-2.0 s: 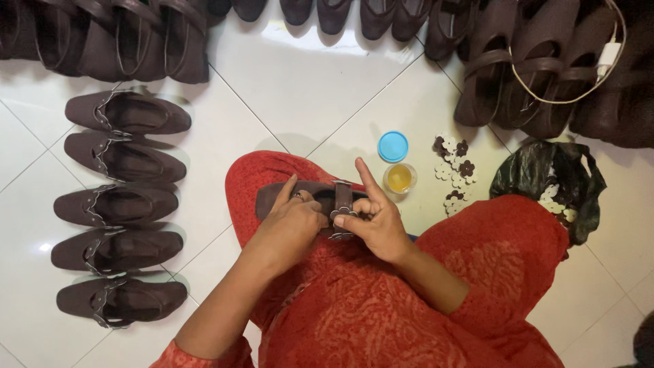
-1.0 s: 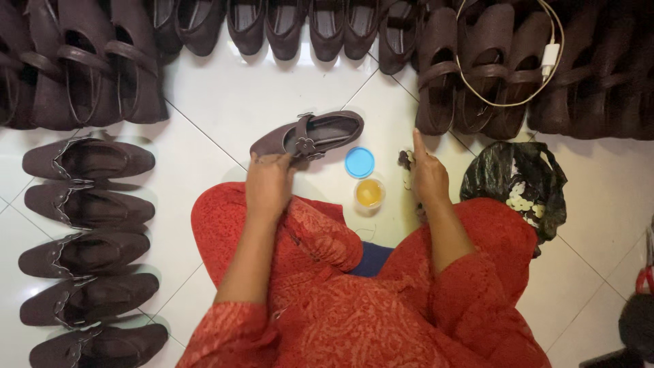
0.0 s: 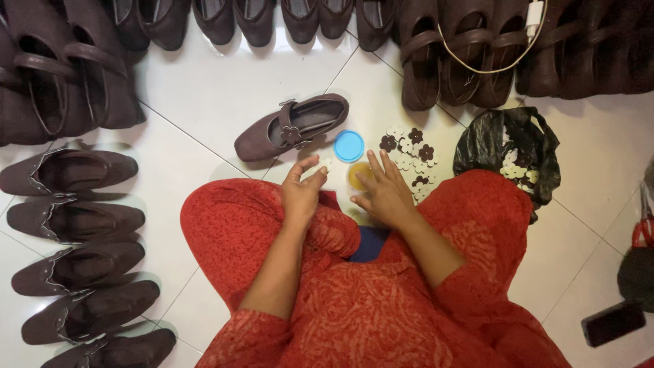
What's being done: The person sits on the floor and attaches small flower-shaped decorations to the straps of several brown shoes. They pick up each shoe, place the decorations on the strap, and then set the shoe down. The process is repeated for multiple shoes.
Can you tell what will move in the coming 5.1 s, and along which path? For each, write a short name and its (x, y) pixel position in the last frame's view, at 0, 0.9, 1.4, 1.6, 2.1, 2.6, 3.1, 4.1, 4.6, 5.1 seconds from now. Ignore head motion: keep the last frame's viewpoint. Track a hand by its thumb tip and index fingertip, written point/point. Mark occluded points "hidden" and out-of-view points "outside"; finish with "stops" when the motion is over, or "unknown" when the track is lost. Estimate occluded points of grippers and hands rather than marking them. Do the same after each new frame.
brown shoe with flower strap: (291, 128) (291, 128) (291, 128) (291, 128) (291, 128) (291, 128) (292, 123) (262, 202) (257, 236) (258, 237)
small flower decoration: (323, 167) (329, 176) (343, 186) (343, 185) (341, 186) (347, 196) (358, 182) (300, 198) (288, 230) (286, 229)
left hand: (324, 168)/(319, 158) (324, 170)/(319, 151) (339, 185)/(332, 159) (334, 186)/(326, 159) (331, 188)/(326, 163) (334, 193)/(337, 174) (283, 126)/(282, 128) (242, 195)/(274, 195) (263, 227)/(288, 224) (285, 238)/(290, 226)
right hand: (352, 201)/(356, 174) (366, 194)/(359, 187) (367, 198)/(351, 180) (372, 194)/(355, 177) (366, 200)/(350, 189) (363, 198)/(374, 163) (372, 185)/(387, 147) (316, 189)/(310, 145) (299, 219)/(289, 183) (299, 224)/(288, 188)

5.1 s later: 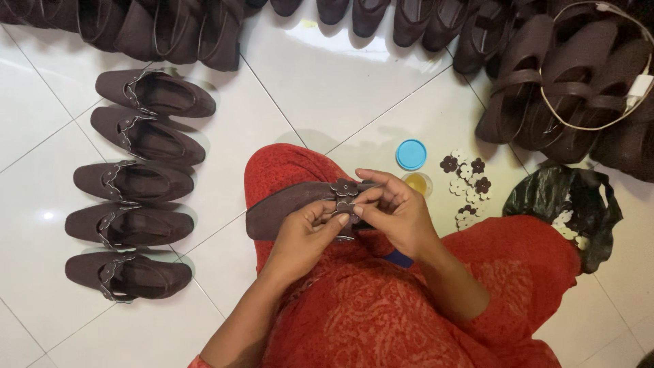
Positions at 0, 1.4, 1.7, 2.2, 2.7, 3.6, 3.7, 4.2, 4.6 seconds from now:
brown shoe with flower strap: (319, 208) (318, 209) (320, 211) (319, 207) (326, 202) (325, 195) (326, 195) (324, 199) (325, 202)
small flower decoration: (345, 210) (343, 217) (344, 224) (341, 216) (342, 196) (336, 197) (335, 197) stops
left hand: (344, 217)/(349, 209) (340, 223)/(341, 227) (343, 228)/(345, 228) (342, 218)/(342, 227) (344, 221)/(347, 195) (338, 228)/(344, 199) (336, 228)/(343, 199) (335, 224)/(333, 190) (333, 224)/(335, 190)
right hand: (359, 209)/(358, 174) (349, 227)/(355, 186) (366, 225)/(383, 176) (356, 208)/(350, 193) (376, 216)/(397, 170) (333, 221)/(331, 205) (329, 217)/(328, 201) (352, 236)/(363, 227) (368, 242)/(356, 233)

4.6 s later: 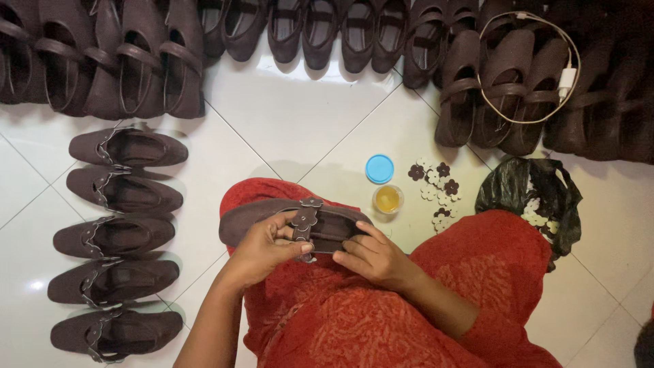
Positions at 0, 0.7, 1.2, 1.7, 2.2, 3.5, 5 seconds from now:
brown shoe with flower strap: (298, 227) (327, 182) (344, 156) (342, 154) (327, 148) (287, 145) (311, 113)
left hand: (309, 248)/(308, 214) (254, 163)/(243, 138) (309, 154)/(288, 125) (310, 146)/(289, 120) (294, 134)/(275, 111) (246, 138)/(229, 115) (239, 153)/(232, 148)
right hand: (348, 259)/(334, 253) (363, 231)/(357, 214) (405, 163)/(404, 134) (392, 169)/(385, 148) (378, 166)/(372, 143) (353, 152)/(345, 130) (328, 135)/(354, 85)

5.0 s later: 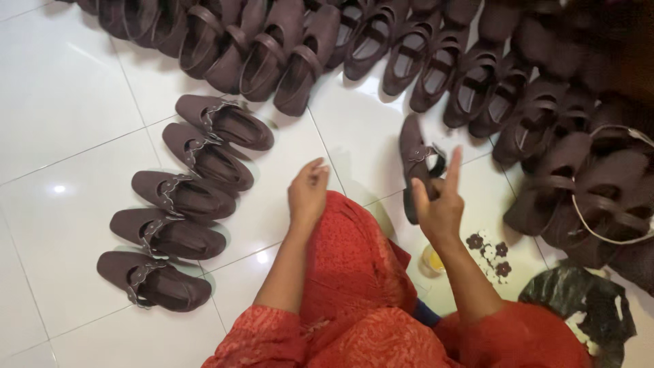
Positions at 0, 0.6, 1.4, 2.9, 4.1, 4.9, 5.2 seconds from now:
brown shoe with flower strap: (419, 164) (404, 156) (422, 170) stops
brown shoe with flower strap: (207, 157) (196, 159) (385, 197) (201, 152) (207, 159) stops
brown shoe with flower strap: (154, 281) (154, 281) (154, 281) (154, 281) (146, 243) (393, 195) (390, 195)
left hand: (326, 168)/(318, 159) (251, 167)/(234, 164) (322, 226)/(353, 220) (241, 159)/(226, 151) (175, 286)/(174, 277) (336, 220)/(378, 225) (336, 221)/(379, 225)
right hand: (416, 183)/(464, 151) (388, 199)/(414, 166) (432, 163)/(451, 147) (354, 232)/(389, 196) (342, 231)/(372, 191) (435, 173)/(481, 160) (433, 172)/(469, 162)

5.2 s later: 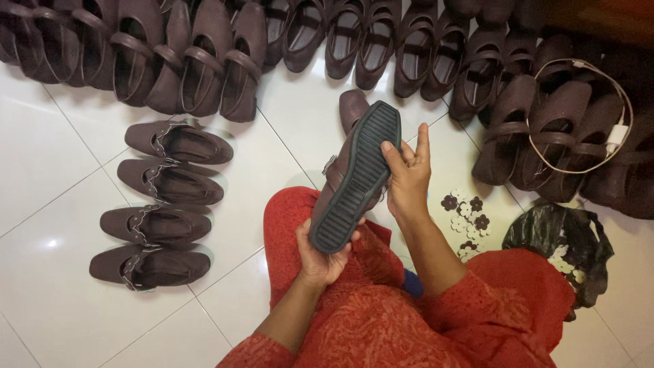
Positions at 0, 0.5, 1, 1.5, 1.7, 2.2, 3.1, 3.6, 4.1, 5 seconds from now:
brown shoe with flower strap: (355, 177) (351, 168) (344, 153) (340, 159) (340, 160) (336, 152) (299, 120) (307, 135) stops
white charger with coiled cable: (594, 124) (594, 124) (594, 124) (594, 124) (594, 124) (594, 124) (594, 124) (597, 128) (616, 130) outside
left hand: (307, 214)/(349, 208) (348, 233)/(347, 218) (347, 215)/(328, 227) (345, 219)/(330, 232) (346, 224)/(330, 231) (338, 229)/(321, 233) (323, 153)/(303, 157) (326, 154)/(300, 158) (315, 163)/(294, 147) (290, 176)/(273, 167)
right hand: (387, 145)/(423, 126) (390, 144)/(418, 128) (354, 175)/(415, 132) (359, 159)/(370, 134) (359, 158)/(360, 138) (322, 180)/(317, 152) (462, 239)/(500, 202) (606, 139)/outside (633, 147)/outside outside

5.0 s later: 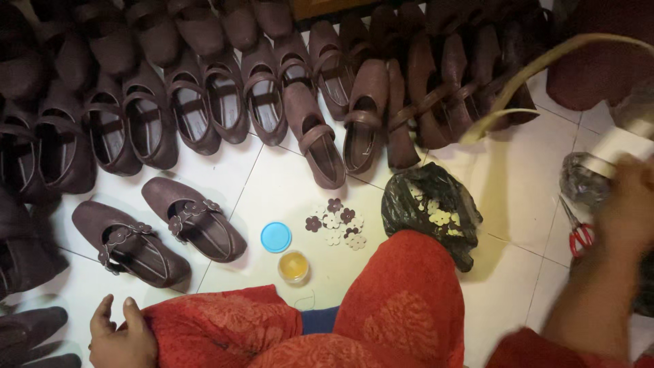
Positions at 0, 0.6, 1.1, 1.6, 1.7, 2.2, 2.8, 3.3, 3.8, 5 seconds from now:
white charger with coiled cable: (593, 118) (575, 217) (526, 245) (526, 245) (526, 245) (526, 245) (526, 245) (526, 245) (526, 245) hidden
plain brown strap shoe: (365, 116) (365, 116) (365, 116) (429, 110) (421, 127) (339, 177) (286, 188) (373, 114) (366, 125) (366, 125)
left hand: (131, 301)/(110, 301) (129, 298)/(113, 298) (134, 296)/(123, 295) (173, 267)/(160, 256) (259, 242)/(239, 215) (333, 230)/(314, 199) (283, 233)/(265, 209) (170, 270)/(147, 252) (136, 302)/(122, 295) (209, 236)/(202, 226)
right hand: (612, 168)/outside (554, 249)/(620, 245) (381, 143)/(424, 104) (434, 129)/(437, 98) (435, 137)/(408, 130) (363, 188)/(329, 174) (282, 206)/(275, 171) (376, 130)/(415, 75) (383, 183)/(425, 139) (181, 224)/(173, 177)

